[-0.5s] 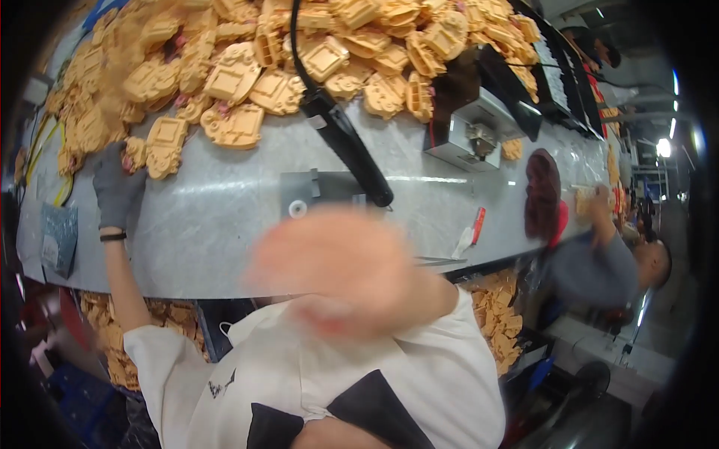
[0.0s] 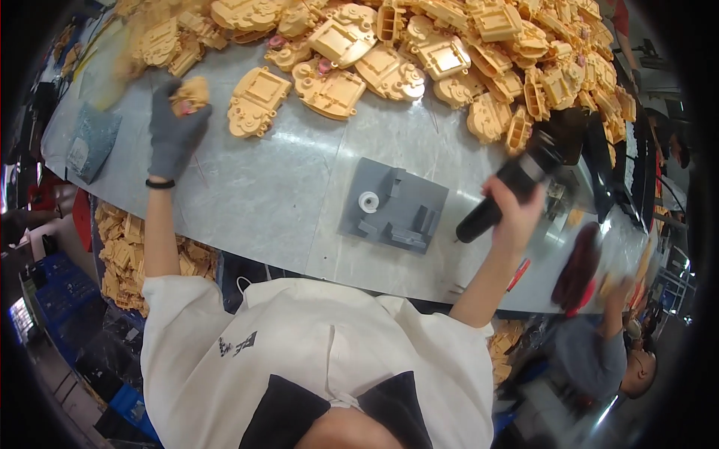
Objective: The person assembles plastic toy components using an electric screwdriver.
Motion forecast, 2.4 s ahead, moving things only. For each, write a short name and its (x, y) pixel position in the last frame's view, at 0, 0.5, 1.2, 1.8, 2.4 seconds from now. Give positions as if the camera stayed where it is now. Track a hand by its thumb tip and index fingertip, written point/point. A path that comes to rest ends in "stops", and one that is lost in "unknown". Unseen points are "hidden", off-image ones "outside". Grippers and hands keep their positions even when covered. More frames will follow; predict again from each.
black electric screwdriver: (511, 189) (542, 264) (551, 263) (595, 296) (600, 253)
yellow plastic toy housing: (190, 97) (398, 211) (419, 214) (420, 214) (426, 194)
gray square assembly jig: (393, 205) (393, 205) (393, 205) (393, 205) (445, 193)
left hand: (203, 107)/(184, 80) (388, 251)/(392, 192) (387, 232)/(406, 211) (405, 244)/(449, 203) (404, 220)/(426, 172)
right hand: (499, 187)/(516, 165) (532, 245)/(568, 244) (529, 240)/(563, 234) (601, 275)/(621, 273) (596, 239)/(619, 236)

